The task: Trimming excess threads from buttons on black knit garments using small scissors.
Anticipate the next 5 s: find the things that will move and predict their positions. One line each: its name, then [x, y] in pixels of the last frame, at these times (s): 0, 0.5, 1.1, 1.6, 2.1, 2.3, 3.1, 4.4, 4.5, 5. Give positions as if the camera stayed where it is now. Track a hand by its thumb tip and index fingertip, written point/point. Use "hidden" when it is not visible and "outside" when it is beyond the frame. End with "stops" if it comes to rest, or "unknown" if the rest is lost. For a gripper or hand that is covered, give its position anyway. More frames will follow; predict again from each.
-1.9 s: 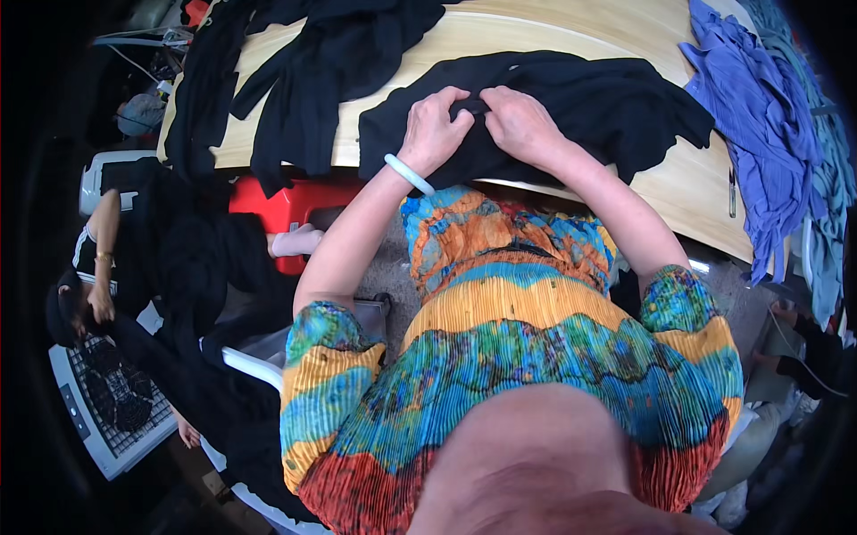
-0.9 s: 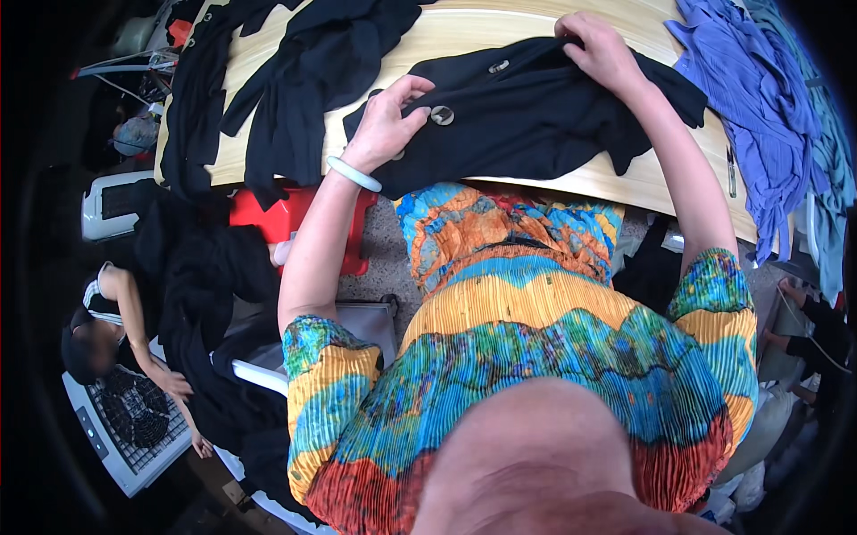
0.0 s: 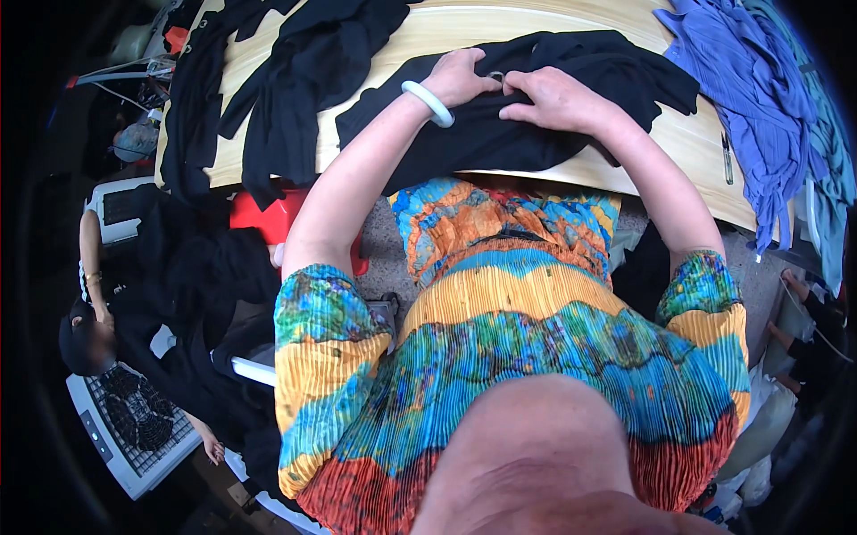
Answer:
left hand: [498, 87]/[479, 60] [490, 68]/[484, 57] [492, 64]/[489, 63] [501, 86]/[495, 63] [490, 80]/[493, 63] [490, 75]/[492, 60] [480, 78]/[487, 64] [469, 74]/[458, 65] [505, 56]/[498, 50] [517, 80]/[510, 72]
right hand: [514, 109]/[518, 95] [509, 83]/[505, 76] [513, 77]/[507, 61] [506, 81]/[513, 70] [515, 78]/[514, 76] [516, 76]/[516, 69] [571, 79]/[570, 66] [546, 134]/[552, 113] [517, 145]/[523, 114] [537, 92]/[542, 78]

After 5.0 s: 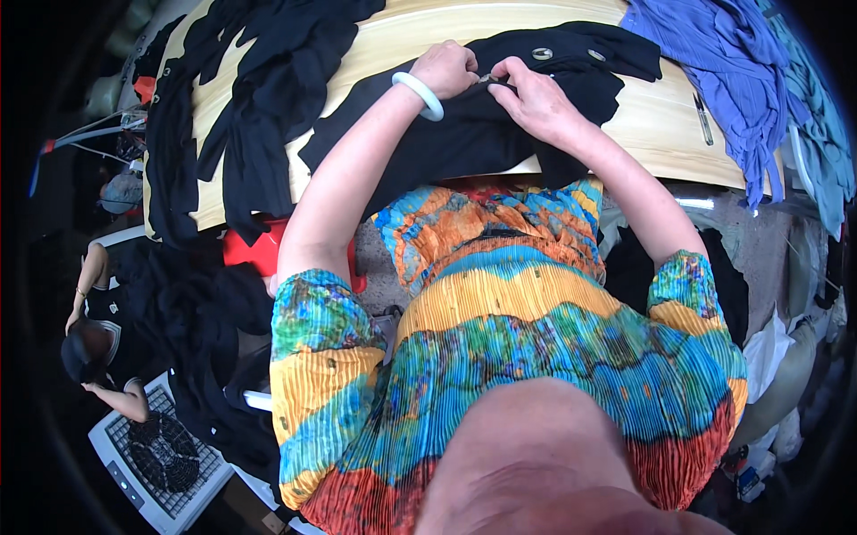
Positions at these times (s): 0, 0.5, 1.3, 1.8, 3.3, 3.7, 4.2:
black buttoned cardigan: [479, 118] [478, 111] [480, 114] [479, 117] [447, 113] [478, 120] [490, 118]
left hand: [477, 79]/[469, 72] [475, 53]/[474, 51] [491, 67]/[486, 76] [497, 71]/[493, 66] [520, 82]/[511, 75] [492, 72]/[497, 53] [485, 84]/[491, 66]
right hand: [496, 88]/[498, 73] [508, 79]/[508, 73] [511, 80]/[517, 74] [519, 79]/[517, 73] [529, 77]/[526, 68] [522, 73]/[512, 61] [566, 87]/[561, 76]

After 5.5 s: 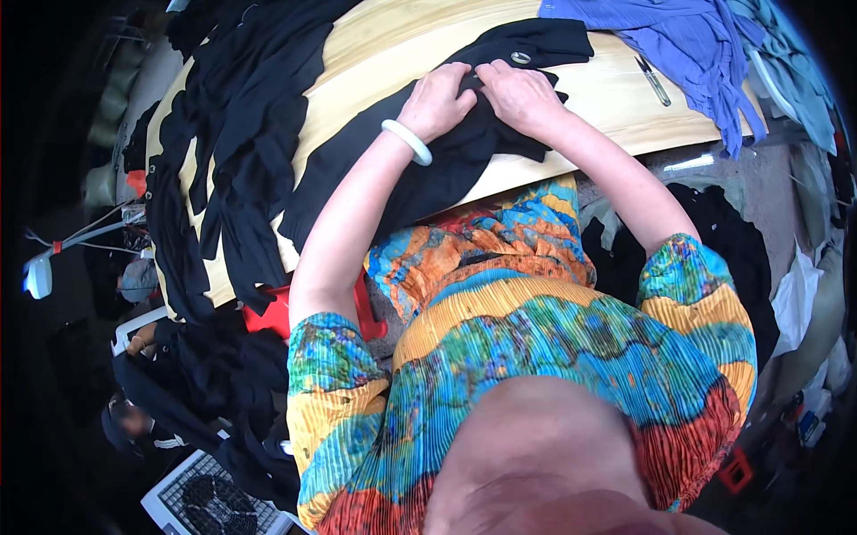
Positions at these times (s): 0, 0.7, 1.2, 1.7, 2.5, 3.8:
left hand: [475, 93]/[468, 69] [466, 86]/[468, 75] [467, 91]/[469, 76] [522, 79]/[498, 70] [514, 65]/[510, 63] [511, 75]/[521, 62]
right hand: [485, 89]/[488, 76] [495, 84]/[486, 76] [504, 92]/[506, 83] [537, 93]/[532, 84] [530, 82]/[531, 67] [533, 89]/[526, 81]

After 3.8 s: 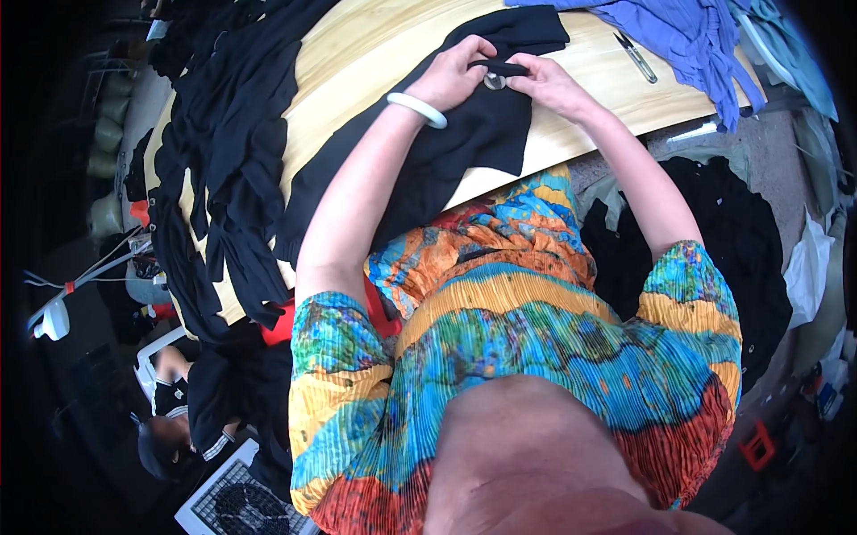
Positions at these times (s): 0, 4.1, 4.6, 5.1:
black buttoned cardigan: [435, 150] hidden hidden [583, 520]
black buttoned cardigan: hidden outside outside [395, 516]

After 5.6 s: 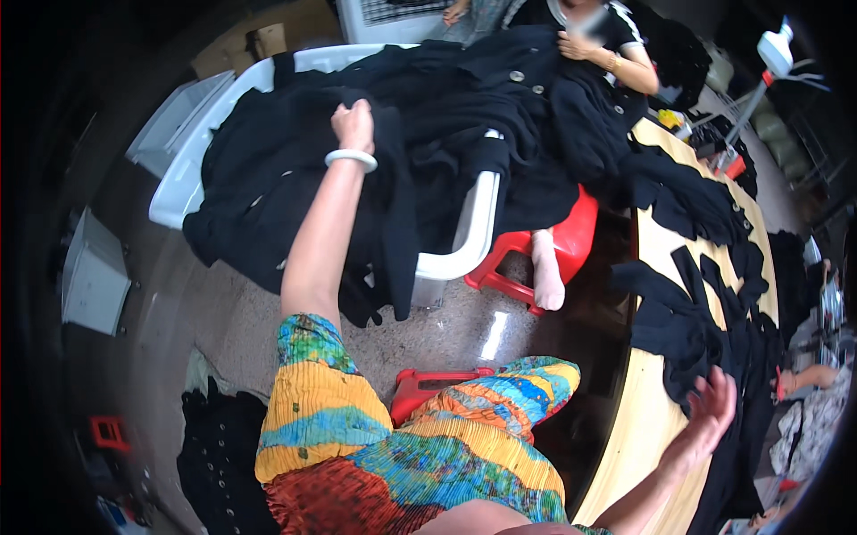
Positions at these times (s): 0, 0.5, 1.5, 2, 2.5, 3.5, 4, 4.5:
black buttoned cardigan: [351, 201] [281, 246] outside [651, 510] outside outside outside outside
left hand: [363, 102]/[360, 104] [512, 340]/[510, 327] [264, 168]/[307, 148] unknown
right hand: [716, 418]/[725, 374] [448, 219]/[441, 194] outside/[664, 498] unknown

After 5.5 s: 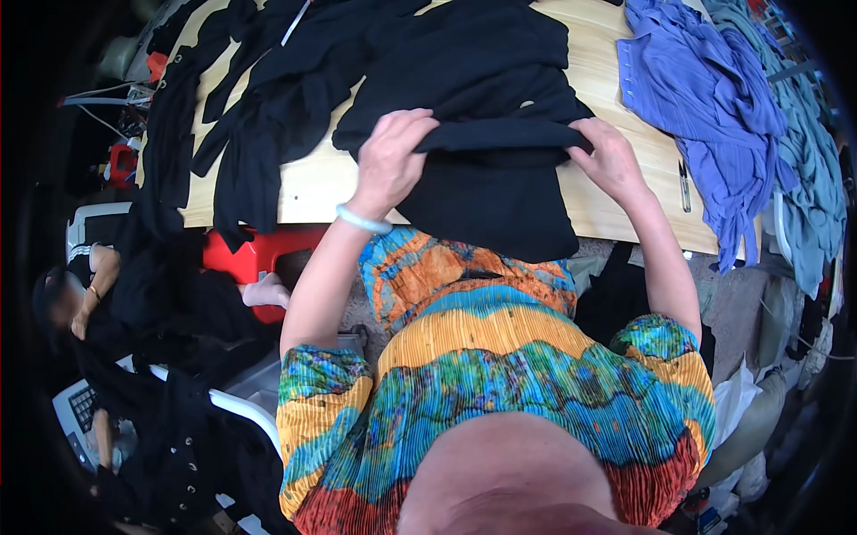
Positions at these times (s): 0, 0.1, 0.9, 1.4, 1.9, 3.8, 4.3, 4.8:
black buttoned cardigan: [475, 120] [487, 122] [484, 133] [493, 119] [481, 127] [484, 132] [488, 134] [492, 132]
small thread snips: [684, 186] [684, 186] [684, 186] [684, 186] [684, 186] [548, 168] [495, 163] [457, 161]
left hand: [418, 144]/[433, 125] [390, 159]/[407, 137] [451, 155]/[449, 130] [407, 128]/[447, 132] [286, 92]/[313, 70] [425, 180]/[438, 171] [433, 183]/[432, 173] [430, 184]/[432, 169]
right hand: [574, 151]/[574, 132] [571, 172]/[570, 151] [568, 41]/[552, 18] [466, 148]/[442, 123] [534, 97]/[535, 85] [522, 176]/[520, 148] [467, 184]/[473, 187] [439, 180]/[447, 187]

